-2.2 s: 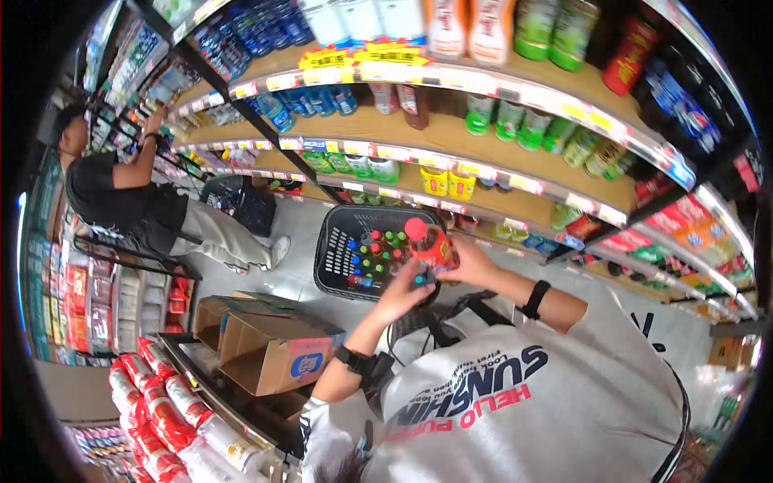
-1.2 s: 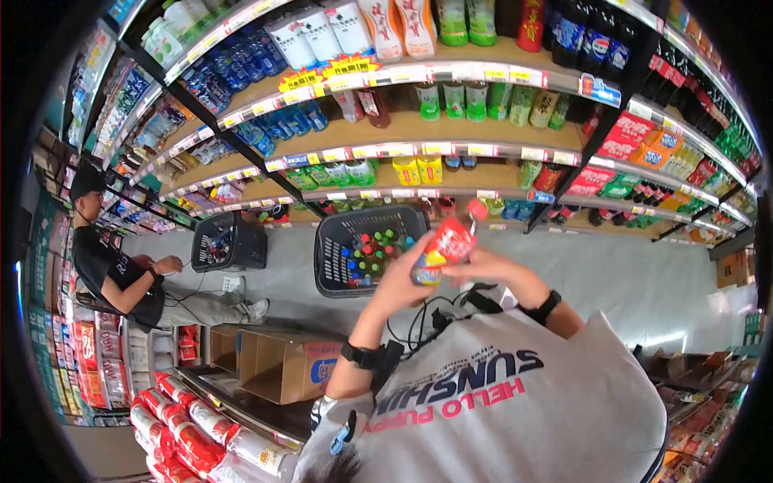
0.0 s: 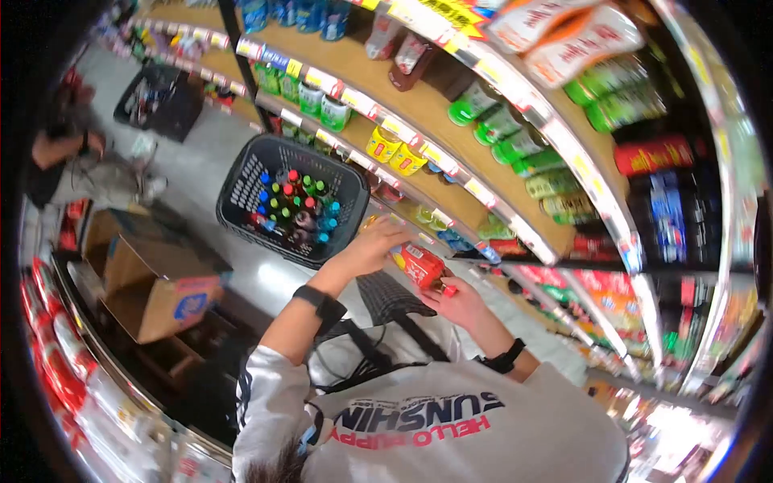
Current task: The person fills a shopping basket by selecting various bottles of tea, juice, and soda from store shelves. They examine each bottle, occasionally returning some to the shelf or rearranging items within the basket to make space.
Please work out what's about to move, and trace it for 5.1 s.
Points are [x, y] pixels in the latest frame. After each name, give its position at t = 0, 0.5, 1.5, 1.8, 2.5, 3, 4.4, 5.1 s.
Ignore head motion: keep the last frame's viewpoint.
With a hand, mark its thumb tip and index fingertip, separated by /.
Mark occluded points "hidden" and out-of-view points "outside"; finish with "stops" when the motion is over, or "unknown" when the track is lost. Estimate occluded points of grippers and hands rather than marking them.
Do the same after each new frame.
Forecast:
red-label iced tea bottle: [413, 260] [434, 188] [426, 174] stops
red-label iced tea bottle: hidden [264, 221] [264, 221] [264, 221] [264, 221] [263, 223] [444, 196] [446, 184]
left hand: [389, 251]/[418, 233] [442, 200]/[436, 190] [381, 263]/[381, 260] [381, 252]/[379, 251] [293, 219]/[289, 221] [268, 222]/[269, 231] [445, 199]/[447, 186] [438, 210]/[431, 192]
right hand: [446, 274]/[429, 265] [446, 196]/[446, 190] [442, 167]/[440, 167] [387, 237]/[388, 237] [311, 223]/[312, 221] [273, 234]/[281, 226] [463, 199]/[466, 198] [464, 184]/[471, 174]

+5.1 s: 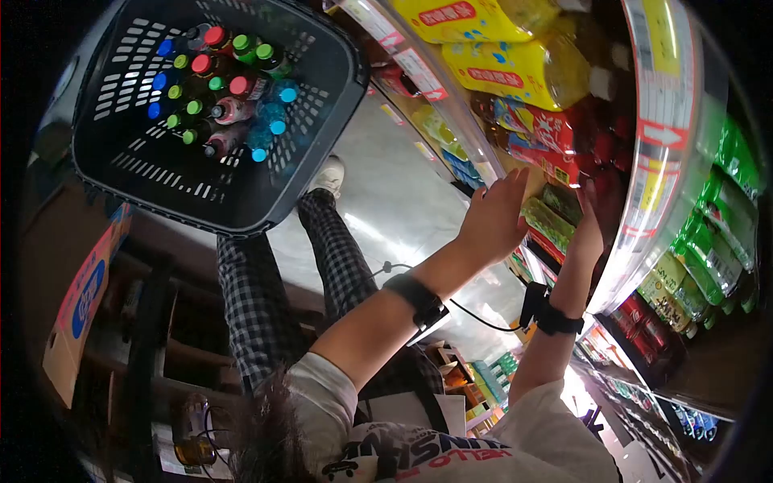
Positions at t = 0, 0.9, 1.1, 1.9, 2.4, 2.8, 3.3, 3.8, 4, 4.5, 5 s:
red-label iced tea bottle: [550, 158] [559, 176] stops
red herbal tea bottle: [205, 65] [205, 65] [205, 65] [165, 75] [267, 374] outside outside outside outside outside hidden
left hand: [520, 219]/[522, 171] [212, 103]/[210, 91] [180, 92]/[180, 89] [147, 92]/[166, 93] [157, 257]/[198, 235] outside outside outside outside outside unknown
right hand: [585, 190]/[601, 176] [197, 89]/[204, 85] [190, 62]/[204, 56] [149, 106]/[165, 90] outside [600, 482]/[611, 454] [565, 481]/[564, 471] outside outside outside unknown

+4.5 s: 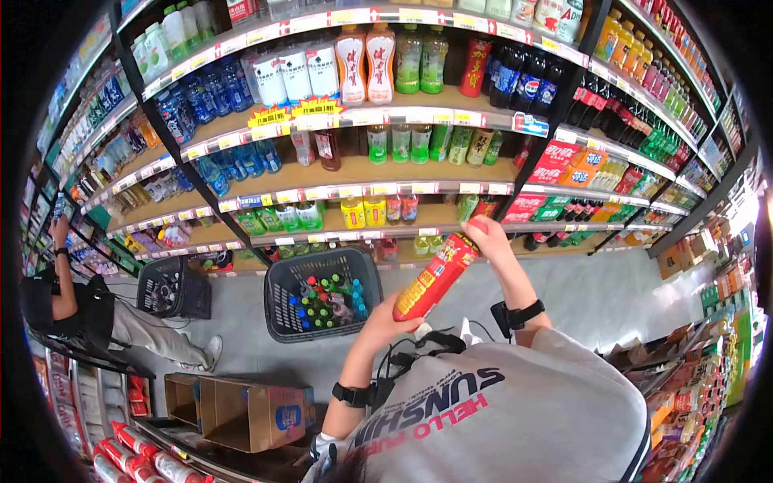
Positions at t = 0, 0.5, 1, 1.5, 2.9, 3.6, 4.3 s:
red herbal tea bottle: [437, 277] [479, 170] [509, 74] [498, 59] stops
left hand: [423, 322]/[410, 295] [452, 228]/[437, 187] [493, 93]/[487, 66] [487, 91]/[477, 75] [495, 91]/[475, 72] [489, 95]/[478, 74] [482, 88]/[474, 74]
right hand: [463, 226]/[467, 231] [508, 131]/[515, 117] [510, 88]/[513, 63] [495, 60]/[512, 61] [489, 59]/[501, 44] [502, 61]/[498, 45] [491, 67]/[489, 53]

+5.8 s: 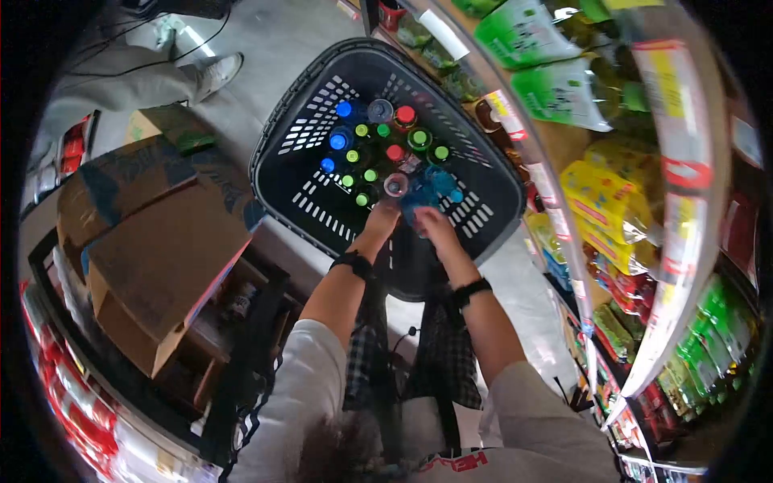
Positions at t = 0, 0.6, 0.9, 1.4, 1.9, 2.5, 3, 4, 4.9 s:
red herbal tea bottle: [405, 118] [398, 116] [402, 130] [472, 459] hidden hidden hidden hidden hidden
left hand: [399, 212]/[399, 211] [383, 122]/[386, 124] [391, 130]/[399, 133] [411, 332]/[441, 308] outside unknown
right hand: [418, 214]/[415, 210] [396, 124]/[398, 110] [402, 150]/[407, 138] outside unknown

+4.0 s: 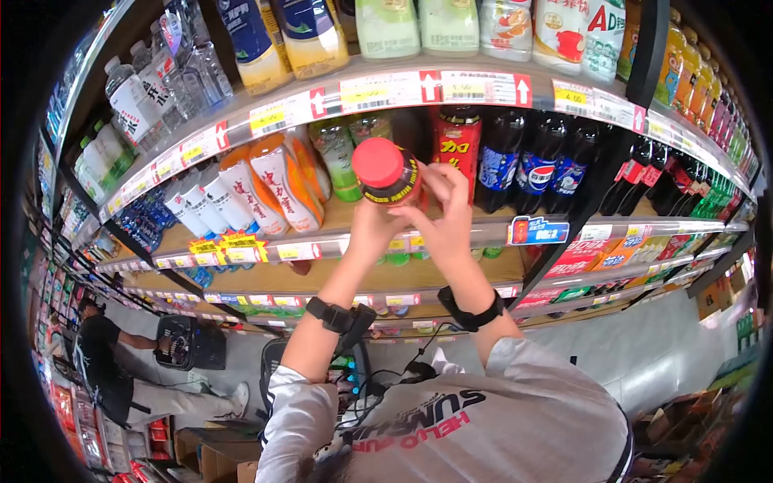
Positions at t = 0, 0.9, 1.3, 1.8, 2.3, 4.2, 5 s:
red herbal tea bottle: [389, 179] [416, 153] stops
green tea bottle: hidden hidden hidden hidden hidden [298, 371] [338, 312]
left hand: [409, 215]/[403, 189] [419, 193]/[399, 164] [375, 249]/[366, 231] [305, 336]/[306, 329] [322, 389]/[324, 388] [312, 378]/[319, 374] [333, 395]/[354, 347]
right hand: [397, 207]/[426, 173] [416, 205]/[419, 187] [362, 366]/[344, 362] outside [307, 379]/[317, 383] [302, 378]/[297, 374] [366, 202]/[312, 208]

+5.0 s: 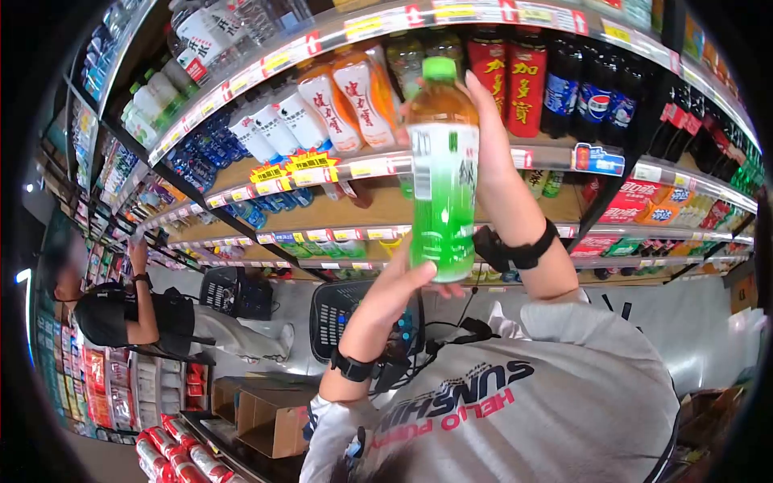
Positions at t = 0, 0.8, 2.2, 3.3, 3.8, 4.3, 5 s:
green tea bottle: [442, 175] [428, 86] [409, 231] [396, 189] hidden hidden hidden
left hand: [432, 264]/[444, 231] [452, 163]/[438, 127] [410, 262]/[392, 239] [396, 317]/[398, 316] [366, 332]/[370, 331] [355, 317]/[359, 315] [348, 308]/[357, 304]
right hand: [472, 77]/[419, 84] [423, 68]/[436, 42] [418, 234]/[421, 215] [397, 262]/[400, 255] [371, 342]/[374, 342] [360, 307]/[356, 300] [360, 290]/[361, 283]

